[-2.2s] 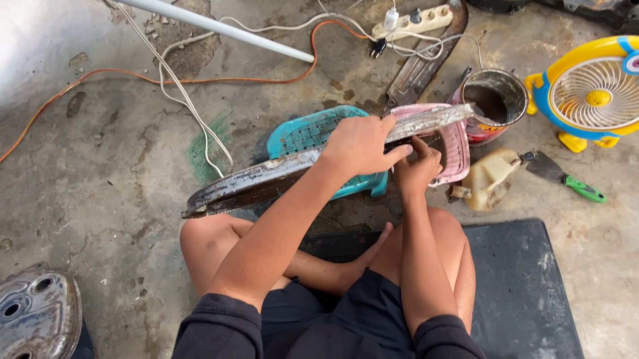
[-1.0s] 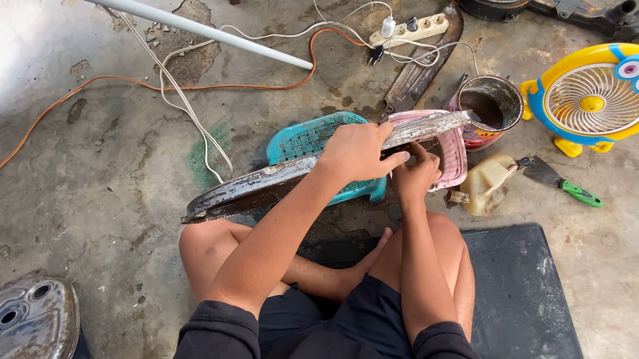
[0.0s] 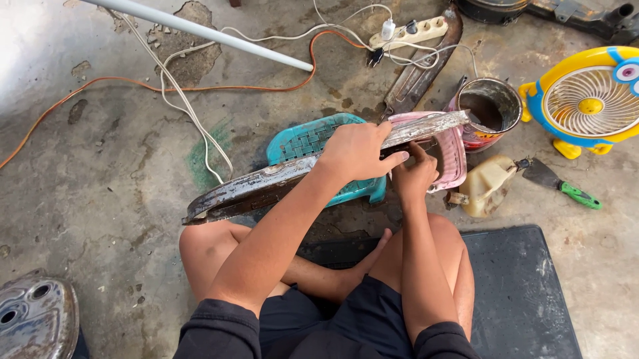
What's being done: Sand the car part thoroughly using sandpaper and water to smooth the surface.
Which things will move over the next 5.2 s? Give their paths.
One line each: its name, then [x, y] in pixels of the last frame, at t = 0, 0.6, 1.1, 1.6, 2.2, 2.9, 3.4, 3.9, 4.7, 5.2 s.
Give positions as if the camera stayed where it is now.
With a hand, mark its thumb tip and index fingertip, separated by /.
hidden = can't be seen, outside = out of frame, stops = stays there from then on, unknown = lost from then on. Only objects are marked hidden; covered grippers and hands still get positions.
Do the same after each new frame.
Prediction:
left hand: [403, 158]/[380, 145] [403, 156]/[381, 142] [404, 161]/[381, 145] [402, 158]/[379, 143] [404, 158]/[381, 143] [402, 159]/[380, 144] [402, 156]/[381, 141] [403, 159]/[381, 144] [401, 156]/[378, 138] [404, 147]/[382, 129]
right hand: [399, 156]/[410, 145] [402, 155]/[407, 144] [402, 155]/[404, 146] [402, 158]/[407, 145] [402, 155]/[409, 143] [400, 157]/[408, 144] [402, 158]/[409, 144] [401, 159]/[404, 147] [400, 154]/[398, 153] [412, 144]/[422, 141]

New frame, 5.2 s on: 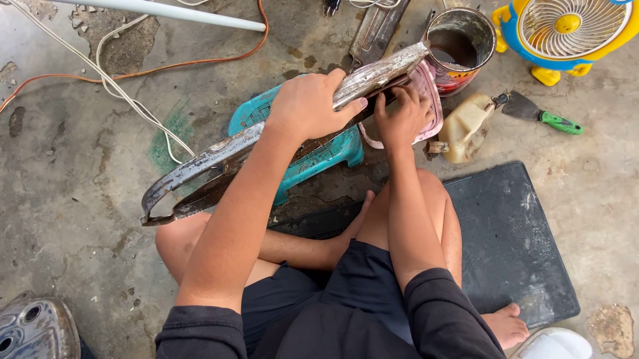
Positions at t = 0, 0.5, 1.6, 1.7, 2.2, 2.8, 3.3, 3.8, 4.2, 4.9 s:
long rusty metal car part: [268, 138] [296, 128] [291, 135] [289, 136] [271, 133] [269, 134] [272, 139] [286, 120] [298, 114] [288, 109]
dark reddish-brown sandpaper: [394, 87] [408, 85] [397, 106] [396, 108] [399, 71] [418, 71] [406, 86] [396, 100] [388, 109] [403, 97]
left hand: [364, 103]/[340, 86] [350, 91]/[331, 79] [325, 101]/[335, 92] [315, 103]/[330, 96] [305, 96]/[322, 86] [308, 91]/[323, 82] [310, 98]/[327, 87] [319, 77]/[339, 68] [352, 65]/[365, 61] [354, 69]/[376, 69]
right hand: [381, 98]/[390, 92] [402, 98]/[407, 86] [390, 117]/[391, 116] [399, 104]/[404, 105] [388, 78]/[404, 82] [408, 89]/[427, 77] [392, 121]/[391, 120] [394, 121]/[392, 118] [403, 103]/[403, 96] [393, 118]/[398, 119]

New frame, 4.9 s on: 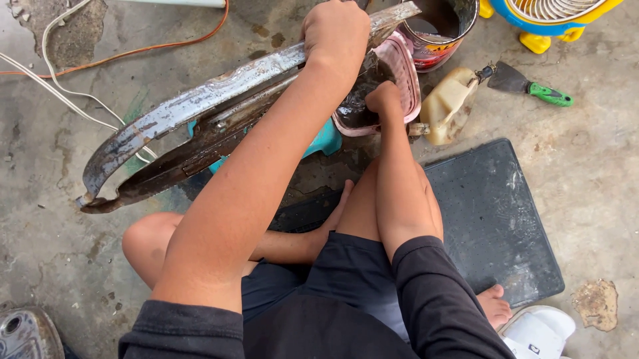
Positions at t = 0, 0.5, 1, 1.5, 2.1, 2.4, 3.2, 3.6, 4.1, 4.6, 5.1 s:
long rusty metal car part: [250, 100] [247, 93] [247, 93] [267, 99] [277, 100] [278, 108] [236, 110] [242, 117] [240, 113] [239, 109] [244, 108]
dark reddish-brown sandpaper: [380, 77] [391, 67] [393, 53] [395, 36] [402, 56] [392, 59] [352, 71] [354, 73] [358, 77] [345, 85] [340, 92]
left hand: [321, 49]/[344, 48] [335, 36]/[348, 40] [317, 43]/[342, 41] [341, 38]/[353, 45] [352, 41]/[366, 47] [362, 37]/[377, 22] [275, 52]/[298, 25] [298, 52]/[311, 34] [301, 49]/[306, 48] stops
right hand: [373, 99]/[379, 100] [399, 75]/[401, 59] [377, 105]/[383, 99] [388, 46]/[395, 42] [401, 73]/[400, 67] [391, 72]/[384, 65] [367, 90]/[349, 81] [360, 103]/[347, 80] [366, 103]/[353, 80] [354, 106]/[339, 91] [343, 109]/[339, 104]

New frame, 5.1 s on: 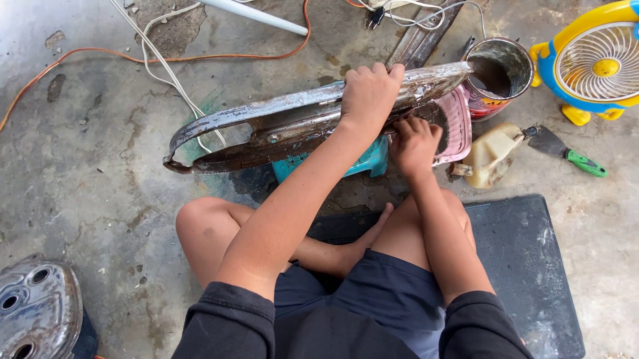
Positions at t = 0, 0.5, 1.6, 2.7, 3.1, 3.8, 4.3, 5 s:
dark reddish-brown sandpaper: [400, 120] [399, 119] [417, 106] [424, 101] [423, 102] [425, 107] [427, 110] [430, 103]
left hand: [381, 79]/[388, 74] [380, 77]/[387, 76] [378, 77]/[384, 72] [375, 84]/[385, 69] [385, 80]/[392, 71] [418, 77]/[419, 78] [413, 70]/[413, 71] [408, 68]/[407, 67]
right hand: [400, 135]/[398, 130] [401, 132]/[395, 122] [405, 125]/[403, 114] [407, 108]/[407, 110] [404, 113]/[403, 113] [419, 114]/[413, 115] [398, 123]/[395, 118] [422, 111]/[416, 115]

